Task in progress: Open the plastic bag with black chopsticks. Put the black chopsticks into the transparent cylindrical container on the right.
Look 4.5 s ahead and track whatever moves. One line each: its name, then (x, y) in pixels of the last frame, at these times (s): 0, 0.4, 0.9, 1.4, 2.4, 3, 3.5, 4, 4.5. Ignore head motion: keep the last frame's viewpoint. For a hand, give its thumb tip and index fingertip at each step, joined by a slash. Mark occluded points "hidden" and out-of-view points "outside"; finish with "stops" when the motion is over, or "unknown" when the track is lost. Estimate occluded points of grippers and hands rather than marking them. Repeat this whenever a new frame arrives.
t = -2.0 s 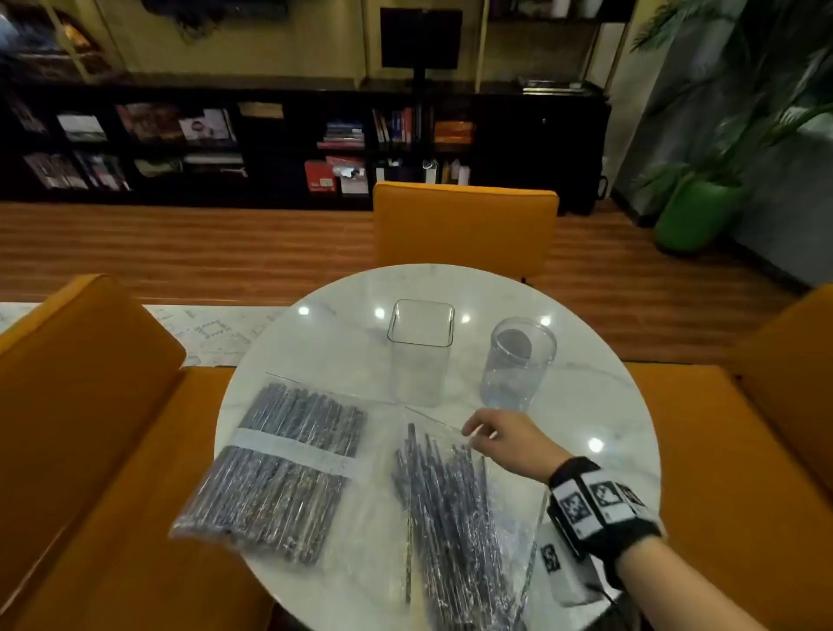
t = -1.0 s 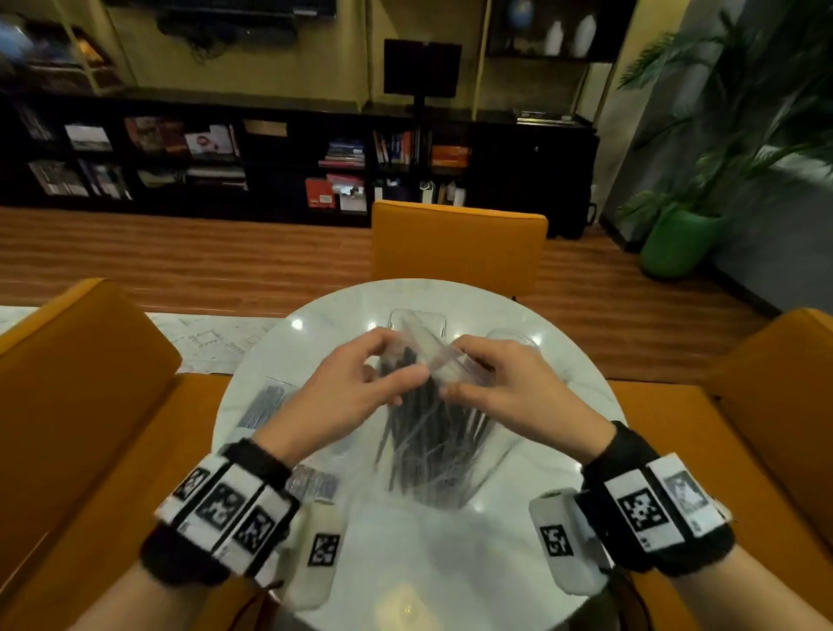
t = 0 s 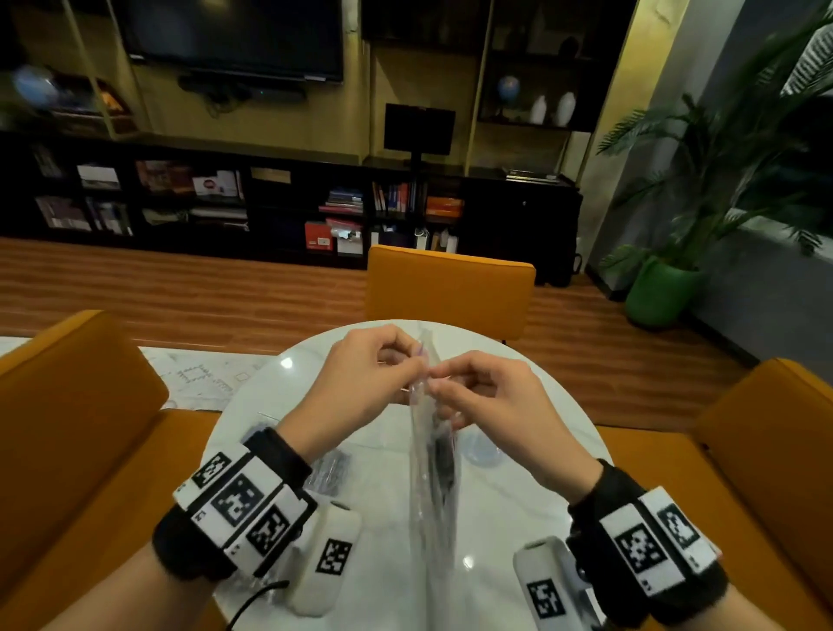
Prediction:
clear zip plastic bag: (433, 475) (426, 460) (435, 479) (434, 505) (452, 481) (455, 501) (457, 468) (453, 489) (447, 493)
bunch of black chopsticks: (440, 475) (423, 474) (445, 486) (431, 512) (438, 484) (447, 517) (454, 478) (458, 502) (447, 503)
left hand: (430, 360)/(424, 363) (452, 383)/(458, 386) (446, 374)/(463, 378) (452, 362)/(460, 374) (365, 430)/(415, 402) (408, 454)/(476, 431) (378, 487)/(434, 391) (426, 546)/(437, 435) (428, 564)/(421, 433)
right hand: (429, 381)/(432, 378) (435, 367)/(461, 389) (456, 365)/(468, 383) (451, 372)/(461, 379) (544, 455)/(526, 437) (493, 493)/(485, 401) (527, 447)/(516, 448) (510, 453)/(487, 456) (504, 472)/(478, 493)

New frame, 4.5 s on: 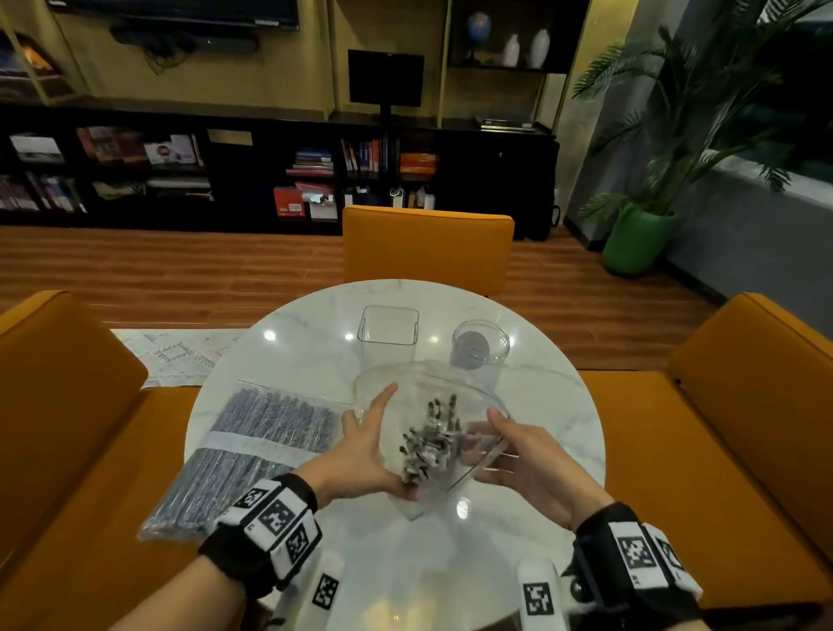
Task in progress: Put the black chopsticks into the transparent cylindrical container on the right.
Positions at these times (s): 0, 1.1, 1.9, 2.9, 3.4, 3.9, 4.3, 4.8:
clear zip plastic bag: (433, 436) (466, 442) (431, 476) (461, 408) (453, 412) (451, 414) (450, 418) (437, 416)
bunch of black chopsticks: (433, 445) (478, 447) (440, 444) (459, 375) (500, 349) (550, 234) (497, 330) (494, 338)
left hand: (418, 502)/(404, 382) (419, 393)/(418, 411) (433, 481)/(427, 394) (443, 405)/(434, 354) (443, 414)/(411, 366) (442, 413)/(409, 364) (435, 421)/(403, 369) (416, 415)/(401, 365)
right hand: (487, 411)/(463, 434) (509, 443)/(488, 446) (453, 441)/(434, 452) (457, 363)/(469, 348) (520, 286)/(528, 283) (573, 160)/(584, 160) (501, 269)/(508, 264) (494, 305)/(494, 285)

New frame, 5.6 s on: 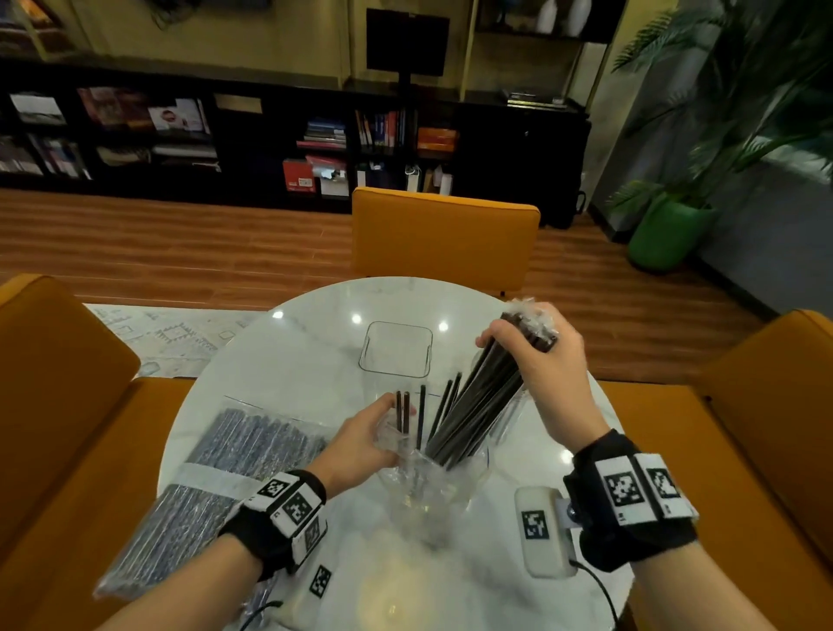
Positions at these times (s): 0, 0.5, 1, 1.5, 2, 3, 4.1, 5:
clear zip plastic bag: (436, 475) (433, 455) (429, 457) (426, 455) (443, 457) (456, 476) (341, 258) (316, 342)
bunch of black chopsticks: (482, 397) (564, 280) (510, 369) stops
left hand: (405, 458)/(418, 406) (405, 455)/(417, 409) (404, 461)/(411, 416) (404, 449)/(412, 416) (440, 452)/(426, 386) (416, 442)/(419, 421) (274, 263)/(257, 240) (305, 376)/(307, 374)
right hand: (495, 325)/(500, 323) (596, 178)/(610, 177) (508, 280)/(513, 267) (456, 418)/(469, 363) (445, 400)/(439, 400) (543, 266)/(568, 241) (533, 317)/(518, 283) (504, 299)/(508, 307)

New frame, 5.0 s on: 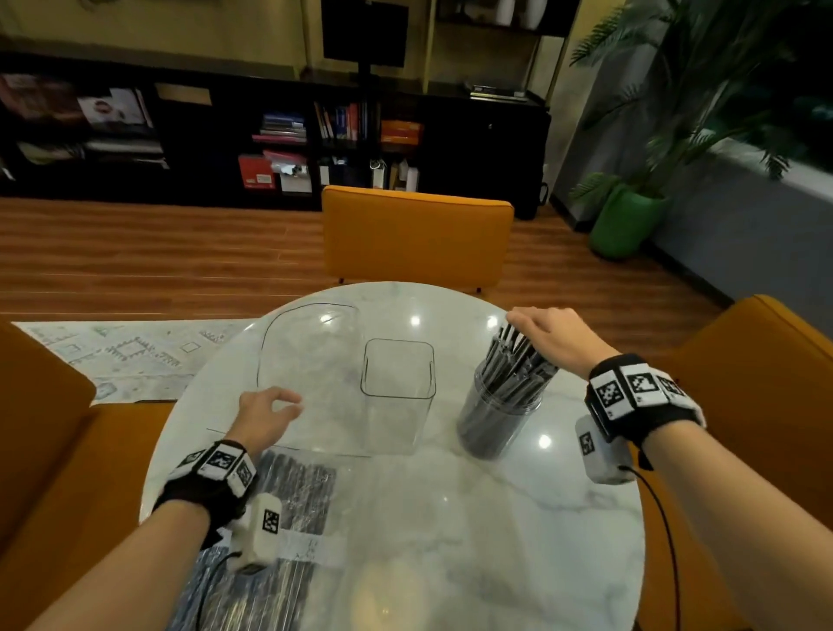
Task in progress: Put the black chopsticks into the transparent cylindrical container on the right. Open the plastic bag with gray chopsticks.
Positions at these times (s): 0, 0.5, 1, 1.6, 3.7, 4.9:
clear zip plastic bag: (310, 367) (301, 343) stops
bunch of black chopsticks: (508, 384) (506, 379) hidden hidden (517, 403) (517, 403)
clear zip plastic bag with white stripe: (267, 540) (267, 540) (267, 540) (267, 540) hidden outside
bunch of gray chopsticks: (264, 543) (264, 543) (264, 543) (264, 543) hidden outside
left hand: (299, 404)/(300, 400) (245, 429)/(252, 415) unknown
right hand: (511, 313)/(511, 318) (486, 351)/(533, 263) unknown

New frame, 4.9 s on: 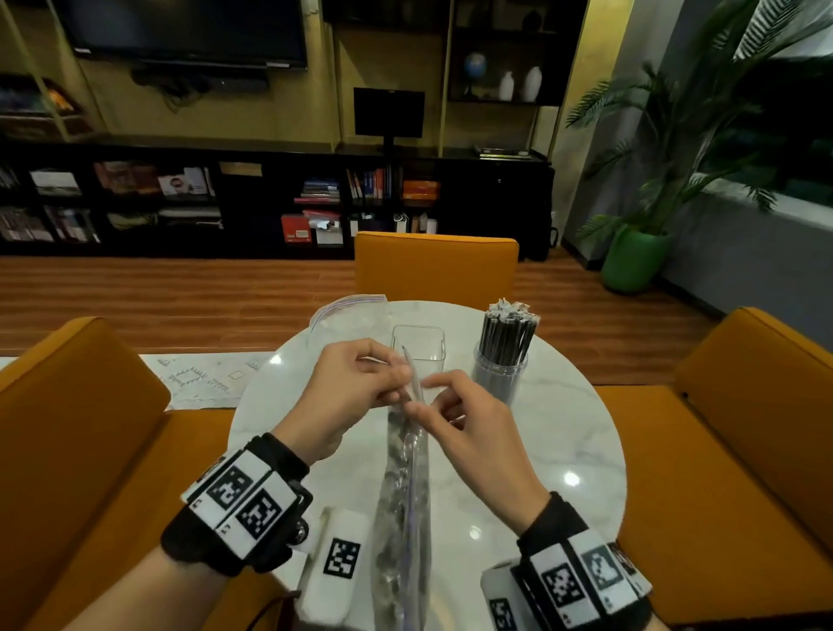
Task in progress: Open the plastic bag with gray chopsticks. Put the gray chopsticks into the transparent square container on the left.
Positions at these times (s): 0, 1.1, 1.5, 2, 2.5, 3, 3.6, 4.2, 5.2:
clear zip plastic bag with white stripe: (405, 501) (407, 508) (389, 464) (418, 494) (424, 484) (398, 467) (412, 466) (400, 494) (373, 451)
bunch of gray chopsticks: (402, 514) (407, 521) (383, 473) (415, 514) (421, 484) (395, 473) (412, 464) (402, 468) (370, 439)
left hand: (410, 372)/(405, 368) (398, 381)/(389, 380) (419, 369)/(413, 376) (423, 392)/(418, 395) (395, 427)/(425, 399) (344, 399)/(354, 379) (385, 467)/(354, 400) (404, 479)/(402, 427) (339, 442)/(335, 388)
right hand: (410, 402)/(421, 390) (391, 403)/(418, 404) (421, 376)/(430, 387) (419, 386)/(434, 383) (468, 434)/(451, 412) (489, 456)/(478, 462) (439, 443)/(455, 428) (384, 494)/(416, 416) (450, 435)/(436, 421)

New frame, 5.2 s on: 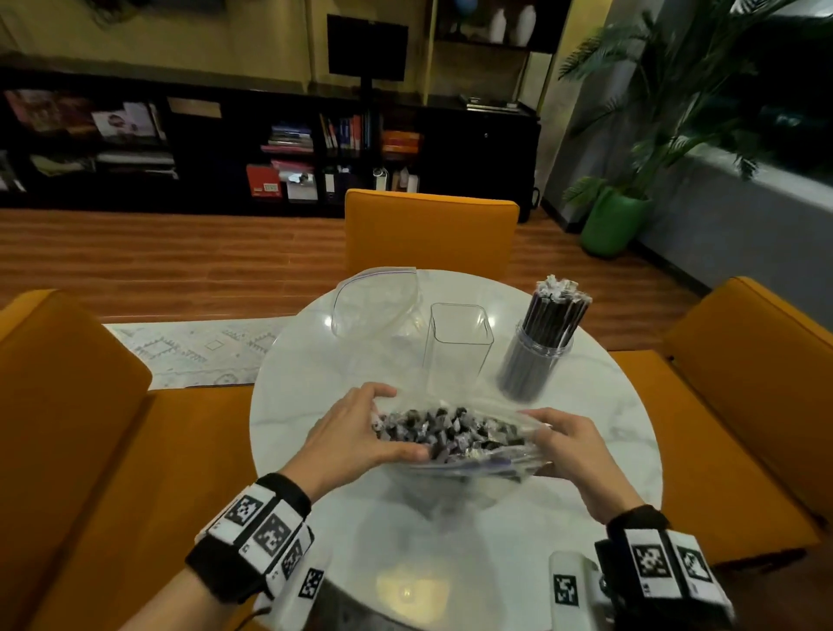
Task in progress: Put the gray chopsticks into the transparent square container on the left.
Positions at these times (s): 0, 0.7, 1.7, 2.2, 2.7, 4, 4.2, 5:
clear zip plastic bag with white stripe: (456, 455) (457, 407) (460, 410) (457, 435) (447, 438) (429, 436) (428, 438) (423, 441)
bunch of gray chopsticks: (450, 442) (457, 401) (460, 410) (451, 402) (434, 393) (409, 393) (408, 391) (415, 387)
left hand: (434, 455)/(401, 385) (442, 431)/(414, 361) (449, 455)/(438, 360) (436, 437)/(438, 390) (430, 423)/(411, 386) (409, 429)/(404, 393) (409, 429)/(399, 391) (403, 426)/(397, 390)
right hand: (533, 433)/(513, 417) (509, 386)/(490, 393) (474, 379)/(465, 373) (492, 365)/(480, 372) (485, 406)/(481, 355) (485, 263)/(498, 260) (465, 284)/(480, 280) (434, 365)/(442, 344)

